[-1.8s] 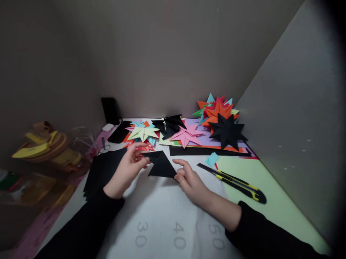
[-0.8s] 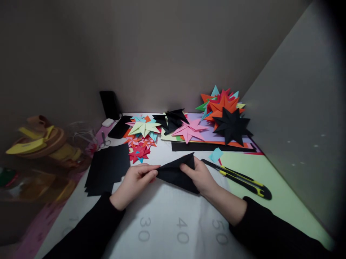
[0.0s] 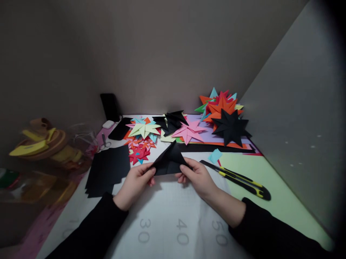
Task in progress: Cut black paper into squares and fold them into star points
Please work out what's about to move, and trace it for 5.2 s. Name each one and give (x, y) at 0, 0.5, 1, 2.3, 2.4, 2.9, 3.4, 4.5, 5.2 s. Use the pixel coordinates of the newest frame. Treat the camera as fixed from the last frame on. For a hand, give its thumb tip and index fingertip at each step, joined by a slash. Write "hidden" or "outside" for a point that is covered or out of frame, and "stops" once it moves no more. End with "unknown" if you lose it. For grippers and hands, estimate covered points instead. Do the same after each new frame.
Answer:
folded black paper star point: (170, 160) (166, 163) (169, 184) (174, 190) (173, 190) (172, 193) (174, 197) (170, 189) (171, 180)
left hand: (158, 169)/(158, 176) (155, 168)/(154, 175) (149, 174)/(161, 171) (165, 184)/(172, 182) (166, 185)/(173, 183) (167, 187)/(171, 185) (170, 191)/(172, 190) (164, 180)/(165, 180) (165, 187)/(170, 181)
right hand: (179, 166)/(175, 162) (182, 169)/(178, 166) (176, 175)/(175, 174) (178, 182)/(172, 183) (178, 182)/(173, 185) (177, 185)/(173, 188) (175, 187)/(173, 191) (178, 180)/(173, 174) (179, 185)/(173, 185)

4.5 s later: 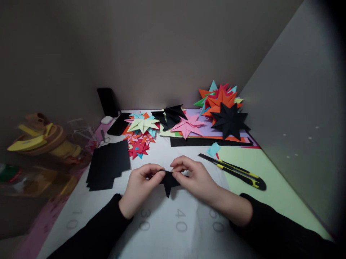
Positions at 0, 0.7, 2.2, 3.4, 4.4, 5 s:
folded black paper star point: (169, 181) (170, 172) (168, 178) (173, 186) (172, 184) (169, 179)
left hand: (163, 172)/(164, 172) (164, 179)/(168, 173) (163, 173)/(166, 173) (166, 178)/(171, 176) (167, 176)/(165, 174) (168, 183)/(167, 170)
right hand: (176, 172)/(172, 167) (177, 177)/(171, 177) (176, 172)/(172, 172) (178, 172)/(175, 179) (179, 173)/(177, 179) (177, 170)/(175, 177)

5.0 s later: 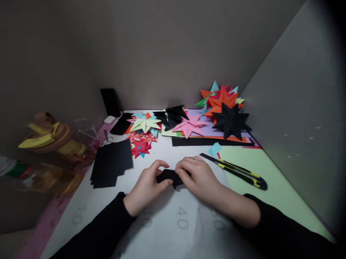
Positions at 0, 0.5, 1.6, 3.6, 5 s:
folded black paper star point: (170, 177) (174, 170) (166, 170) (184, 141) (179, 142)
left hand: (169, 181)/(168, 169) (173, 179)/(167, 165) (159, 164)/(159, 170) (172, 153)/(167, 139) (176, 156)/(176, 166)
right hand: (179, 169)/(176, 175) (183, 162)/(182, 169) (182, 159)/(182, 165) (187, 150)/(191, 146) (177, 157)/(183, 151)

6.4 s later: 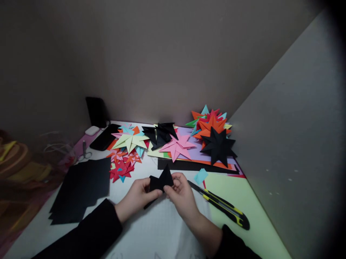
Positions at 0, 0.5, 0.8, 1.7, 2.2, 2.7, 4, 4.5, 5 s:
folded black paper star point: (161, 182) (159, 191) (164, 198) (185, 143) stops
black paper square sheet: (85, 183) (85, 183) (85, 183) (85, 183) (85, 183) (82, 177) (149, 201) (157, 203) (161, 197)
left hand: (162, 192)/(161, 191) (164, 203)/(157, 203) (166, 209)/(157, 209) (159, 196)/(160, 200) (132, 199)/(134, 186) (103, 190)/(105, 184) (138, 192)/(141, 180) (149, 209)/(155, 192) (152, 221)/(140, 180)
right hand: (164, 188)/(170, 181) (166, 183)/(166, 186) (179, 173)/(177, 177) (194, 137)/(200, 142) (161, 221)/(156, 217) (163, 219)/(157, 216) (173, 204)/(165, 192) (174, 204)/(171, 203) (175, 193)/(179, 200)

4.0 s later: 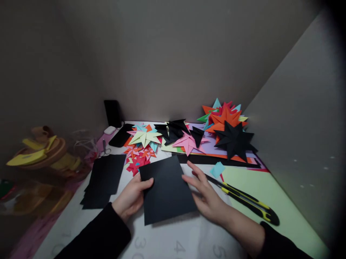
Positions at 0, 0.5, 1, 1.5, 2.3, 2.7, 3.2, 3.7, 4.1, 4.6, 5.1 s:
black paper square sheet: (167, 189) (175, 190) (179, 186) (177, 189) (176, 191) (180, 186) (180, 188) (183, 186) (183, 188) (183, 188) (180, 191)
left hand: (156, 180)/(157, 170) (168, 194)/(172, 181) (173, 204)/(157, 169) (173, 193)/(160, 173) (167, 188)/(160, 181) (168, 190)/(163, 188) (164, 187)/(154, 198) (164, 186)/(160, 197) (163, 187)/(155, 198) (162, 187)/(153, 199) (165, 190)/(159, 177)
right hand: (191, 192)/(182, 179) (193, 191)/(189, 191) (193, 182)/(196, 190) (192, 184)/(198, 174) (190, 182)/(199, 192) (194, 178)/(205, 189) (196, 181)/(203, 190) (198, 180)/(206, 189) (198, 181)/(204, 189) (198, 180)/(203, 188) (193, 184)/(203, 193)

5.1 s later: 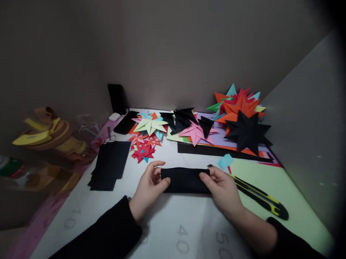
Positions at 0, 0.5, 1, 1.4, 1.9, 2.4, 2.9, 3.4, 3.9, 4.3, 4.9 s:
black paper square sheet: (185, 181) (182, 191) (183, 188) (185, 190) (184, 190) (184, 190) (184, 190) (184, 191) (176, 181) (182, 187) (182, 187)
left hand: (171, 179)/(164, 165) (175, 184)/(175, 187) (176, 184)/(174, 187) (177, 184)/(175, 187) (176, 185)/(176, 185) (176, 184)/(176, 185) (177, 184)/(176, 184) (177, 184)/(176, 182) (169, 174)/(167, 173) (173, 181)/(172, 180) (175, 182)/(173, 179)
right hand: (199, 174)/(209, 184) (194, 180)/(198, 180) (199, 175)/(203, 180) (199, 177)/(205, 182) (198, 176)/(204, 181) (199, 173)/(201, 178) (198, 175)/(203, 180) (198, 173)/(203, 179) (193, 181)/(199, 185) (198, 172)/(203, 179) (198, 173)/(204, 179)

